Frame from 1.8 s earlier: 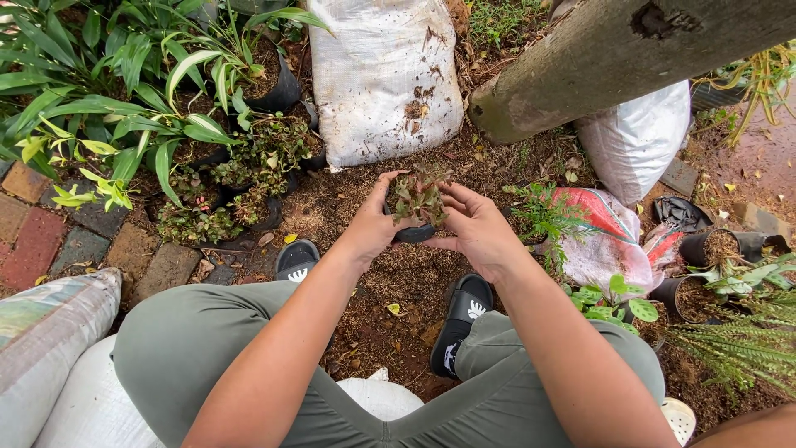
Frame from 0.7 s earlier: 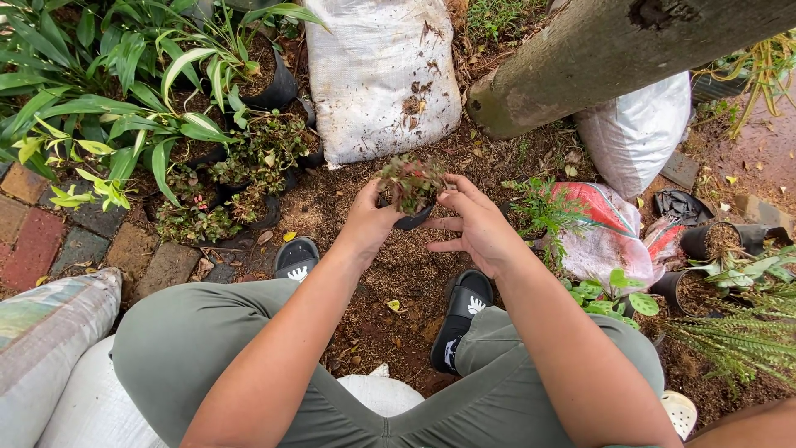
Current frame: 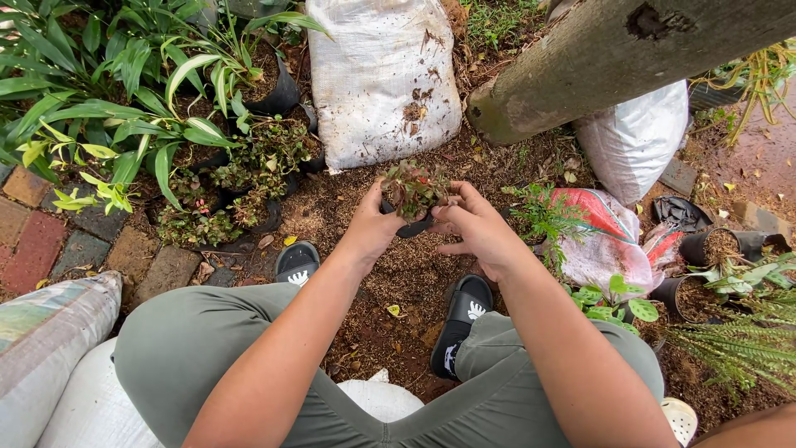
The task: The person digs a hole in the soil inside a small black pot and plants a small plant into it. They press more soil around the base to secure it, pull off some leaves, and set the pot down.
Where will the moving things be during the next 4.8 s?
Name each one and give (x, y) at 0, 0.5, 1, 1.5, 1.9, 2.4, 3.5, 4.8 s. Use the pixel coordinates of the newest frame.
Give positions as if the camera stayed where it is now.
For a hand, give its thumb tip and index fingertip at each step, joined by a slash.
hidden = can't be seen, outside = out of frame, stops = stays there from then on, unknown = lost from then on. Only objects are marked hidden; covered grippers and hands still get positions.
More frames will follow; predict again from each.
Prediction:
small black pot with reddish-green plant: (412, 202) (421, 211) (433, 212) (426, 207) (421, 207) stops
left hand: (422, 210)/(412, 177) (429, 226)/(417, 195) (436, 234)/(425, 192) (435, 226)/(425, 192) (429, 219)/(418, 187) (437, 226)/(430, 201) (436, 228)/(422, 197) (436, 224)/(422, 192)
right hand: (437, 211)/(438, 189) (433, 223)/(444, 175) (449, 203)/(449, 186) (448, 206)/(450, 175) (442, 217)/(458, 194) (450, 203)/(446, 183) (446, 217)/(452, 198) (455, 206)/(462, 200)

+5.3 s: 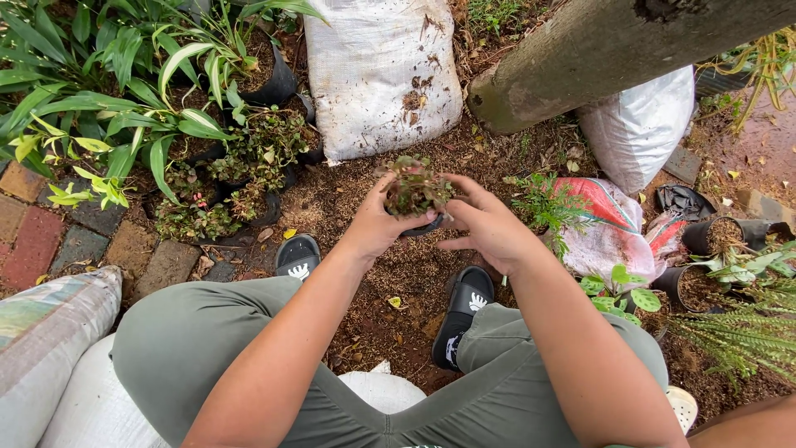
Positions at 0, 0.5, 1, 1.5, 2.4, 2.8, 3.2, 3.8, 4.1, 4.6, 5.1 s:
small black pot with reddish-green plant: (417, 200) (416, 194) (415, 191) (417, 186) (421, 184) (418, 189) (424, 186) (428, 190) stops
left hand: (433, 218)/(421, 173) (429, 207)/(411, 166) (420, 204)/(413, 172) (416, 200)/(406, 170) (417, 200)/(392, 162) (418, 205)/(409, 164) (419, 210)/(411, 169) (415, 203)/(411, 165) (415, 203)/(412, 170) (417, 206)/(427, 174) (420, 214)/(425, 174)
right hand: (447, 203)/(443, 176) (445, 201)/(437, 177) (441, 199)/(436, 184) (445, 198)/(440, 174) (440, 201)/(435, 179) (445, 198)/(438, 185) (448, 197)/(438, 179) (454, 196)/(441, 177) (447, 206)/(443, 179) (438, 206)/(435, 192) (438, 202)/(436, 190)

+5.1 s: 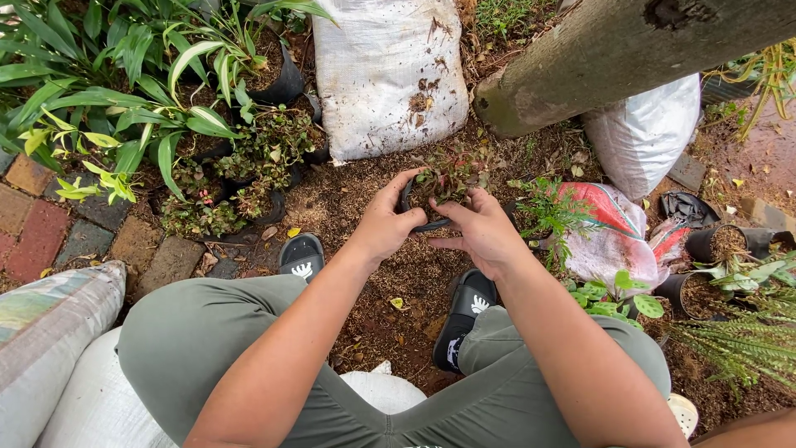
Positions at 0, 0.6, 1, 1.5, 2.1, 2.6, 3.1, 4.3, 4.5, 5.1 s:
small black pot with reddish-green plant: (438, 193) (437, 193) (437, 193) (436, 193) (436, 195) (434, 192) (436, 190) (444, 206) (439, 200) (431, 217)
left hand: (424, 214)/(429, 174) (422, 207)/(428, 176) (422, 207)/(427, 177) (429, 206)/(428, 175) (429, 206)/(427, 177) (414, 199)/(422, 174) (409, 201)/(423, 180) (424, 218)/(424, 185) (417, 211)/(419, 182) (420, 217)/(421, 198)
right hand: (443, 203)/(440, 191) (446, 202)/(439, 192) (451, 202)/(441, 193) (447, 211)/(442, 191) (458, 202)/(443, 190) (459, 201)/(442, 183) (464, 197)/(450, 181) (468, 190)/(447, 184) (477, 188)/(452, 179) (454, 229)/(435, 201)

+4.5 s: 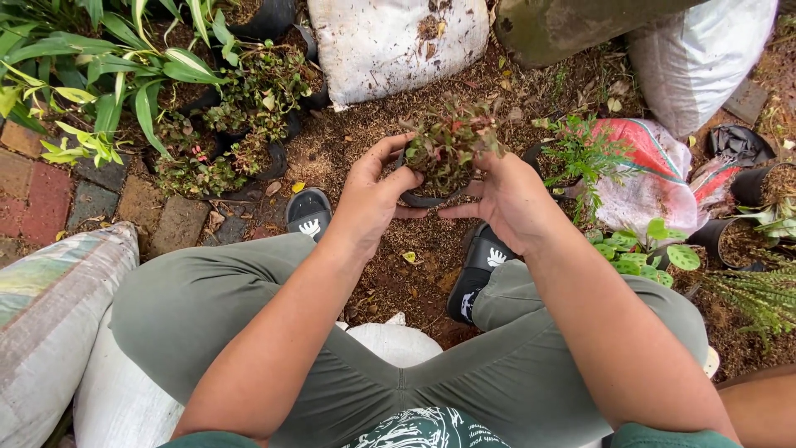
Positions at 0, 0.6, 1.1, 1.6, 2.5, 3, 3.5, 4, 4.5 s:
small black pot with reddish-green plant: (440, 159) (430, 180) (427, 186) (429, 190) (433, 192) (434, 193) (438, 164) (417, 142) (427, 152)
left hand: (415, 173)/(417, 139) (420, 180)/(422, 157) (423, 186)/(424, 161) (430, 195)/(431, 166) (430, 187)/(439, 166) (435, 193)/(443, 168) (417, 174)/(421, 138) (396, 156)/(403, 129) (429, 176)/(419, 133)
right hand: (485, 143)/(456, 133) (456, 194)/(431, 162) (449, 199)/(428, 155) (448, 193)/(448, 155) (453, 188)/(452, 167) (448, 198)/(453, 179) (452, 186)/(503, 90) (460, 177)/(452, 127) (458, 151)/(445, 136)

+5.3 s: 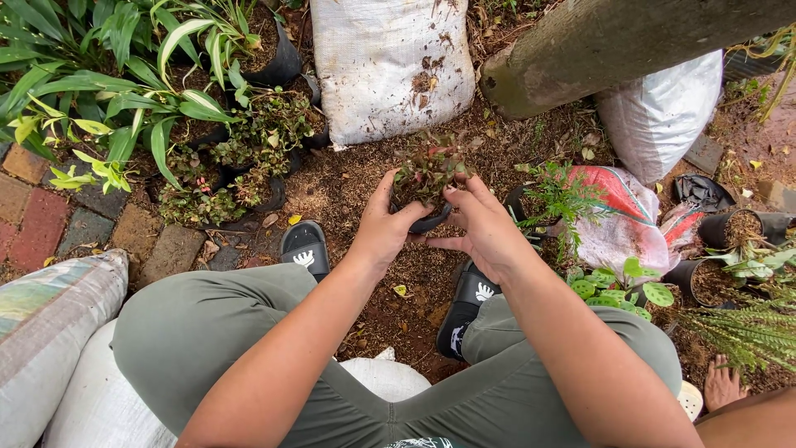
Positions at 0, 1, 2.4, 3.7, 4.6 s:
small black pot with reddish-green plant: (425, 187) (443, 186) (428, 184) (446, 186) (427, 182)
left hand: (423, 204)/(420, 172) (442, 236)/(421, 163) (444, 223)/(414, 173) (458, 240)/(427, 160) (456, 229)/(421, 161)
right hand: (450, 194)/(442, 176) (472, 174)/(445, 166) (470, 191)/(481, 177) (477, 178)/(469, 172) (463, 191)/(465, 188)

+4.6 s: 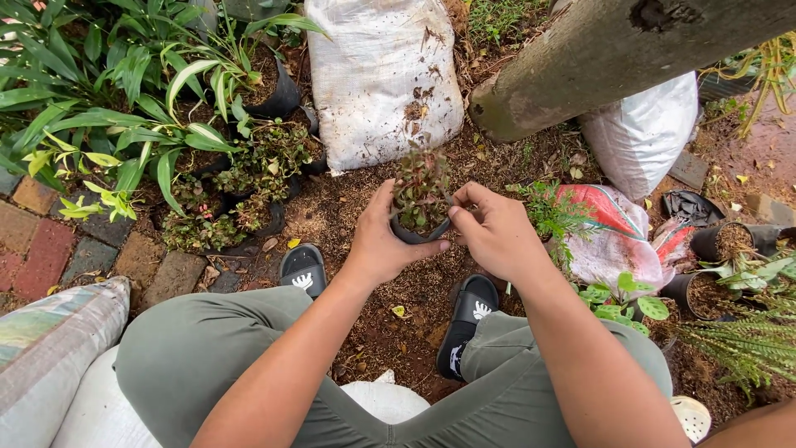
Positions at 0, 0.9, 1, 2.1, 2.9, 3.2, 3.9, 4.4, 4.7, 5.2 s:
small black pot with reddish-green plant: (420, 202) (405, 193) (405, 193) (410, 195) (413, 199) (419, 205) (417, 204) (419, 206) (417, 201) (414, 207)
left hand: (448, 246)/(414, 183) (436, 234)/(406, 182) (438, 234)/(411, 181) (435, 237)/(408, 187) (440, 230)/(409, 183) (428, 232)/(407, 180) (432, 239)/(407, 185) (442, 247)/(417, 185) (439, 237)/(412, 182) (436, 244)/(415, 204)
right hand: (454, 210)/(456, 207) (432, 245)/(419, 221) (431, 242)/(419, 219) (427, 233)/(422, 221) (417, 233)/(435, 226) (429, 231)/(440, 222) (438, 228)/(444, 219) (439, 222)/(444, 211) (437, 223)/(446, 209) (423, 234)/(432, 224)

